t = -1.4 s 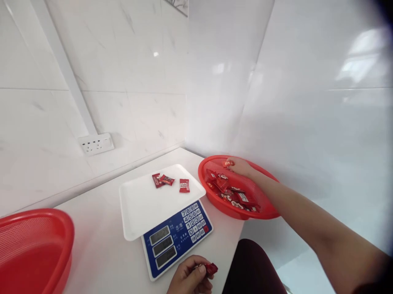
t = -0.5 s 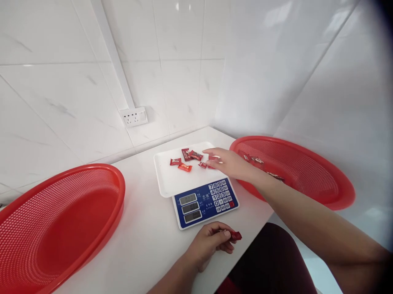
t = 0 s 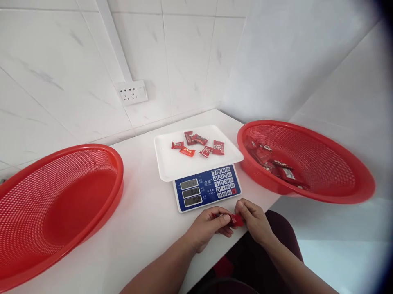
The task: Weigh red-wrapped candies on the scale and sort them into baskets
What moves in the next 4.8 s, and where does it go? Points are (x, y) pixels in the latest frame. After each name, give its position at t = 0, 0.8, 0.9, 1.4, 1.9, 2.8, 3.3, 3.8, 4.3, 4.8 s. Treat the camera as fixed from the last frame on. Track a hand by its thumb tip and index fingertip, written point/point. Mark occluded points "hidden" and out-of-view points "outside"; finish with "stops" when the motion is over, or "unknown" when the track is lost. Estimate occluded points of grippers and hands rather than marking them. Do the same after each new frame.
red and black wrapped candy: (236, 220) (225, 213) (226, 214) (226, 214) (206, 164) (198, 163) stops
small red candy: (177, 145) (177, 145) (177, 145) (177, 145) (177, 145) (184, 136) hidden hidden hidden hidden
left hand: (232, 217)/(234, 218) (232, 214)/(230, 218) (233, 214)/(230, 218) (227, 211)/(229, 233) (234, 217)/(230, 224) (237, 224)/(231, 227) stops
right hand: (237, 202)/(240, 217) (229, 212)/(235, 227) (230, 212)/(235, 228) (230, 207)/(237, 225) (213, 161)/(221, 173) (186, 138)/(179, 134) (205, 138)/(201, 132) (208, 139)/(196, 138) (212, 138)/(205, 138) (221, 147)/(213, 139)

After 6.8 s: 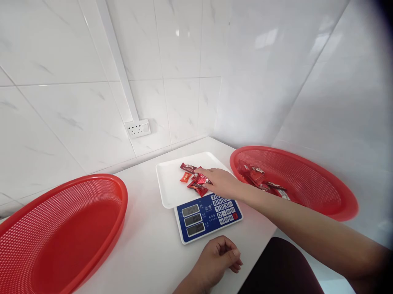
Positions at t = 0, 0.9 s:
left hand: (241, 250)/(237, 255) (234, 247)/(233, 226)
right hand: (204, 184)/(194, 171) (229, 255)/(214, 233)

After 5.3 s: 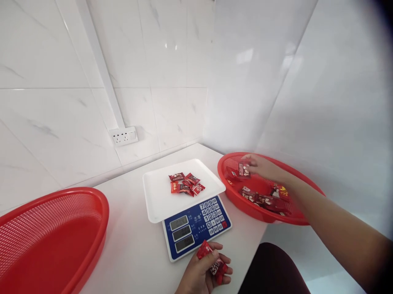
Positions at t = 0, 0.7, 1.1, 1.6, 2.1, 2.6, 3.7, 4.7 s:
red snack packet with white lettering: (212, 261) (220, 284) (211, 276) (214, 273) (219, 278) (217, 272) hidden hidden
maroon snack packet with nut picture: hidden (231, 263) (223, 253) (181, 200) (181, 200) (181, 200) (181, 200) (184, 187)
left hand: (216, 247)/(220, 248) (232, 274)/(237, 274) (213, 250)/(224, 260) (222, 263)/(226, 272) outside/(237, 276) (229, 268)/(239, 273) (240, 293)/(235, 268) (239, 293)/(234, 270)

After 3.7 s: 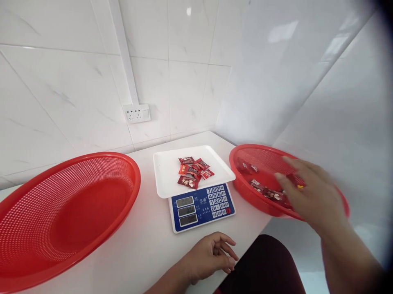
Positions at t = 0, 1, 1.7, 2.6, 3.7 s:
maroon snack packet with nut picture: (189, 181) (192, 170) (113, 171) (90, 230) (90, 230)
right hand: (276, 174)/(276, 160) (192, 176)/(190, 171) (103, 174)/(107, 157) (180, 168)/(178, 161) (83, 202)/(78, 177)

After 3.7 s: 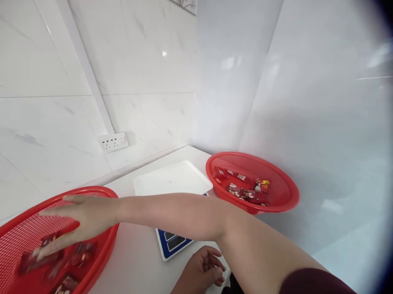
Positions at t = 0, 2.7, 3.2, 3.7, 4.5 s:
red candy with dark picture: hidden hidden hidden (228, 180) (199, 169)
right hand: (54, 251)/(48, 223) (251, 204)/(239, 192) (235, 200)/(224, 186) (228, 183)/(225, 182) (198, 165)/(197, 166)

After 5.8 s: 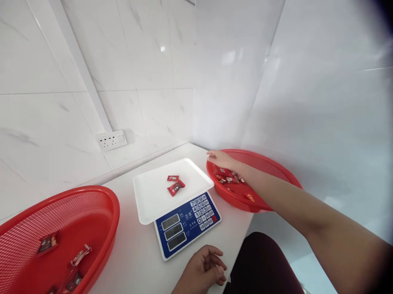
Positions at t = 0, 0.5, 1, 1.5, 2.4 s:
large red and yellow packet: (256, 179) (247, 179) (238, 178) (240, 175) (213, 243)
left hand: (227, 272)/(223, 257) (228, 269)/(223, 257) (227, 268)/(222, 256) (226, 267)/(223, 256) (200, 240)/(211, 243)

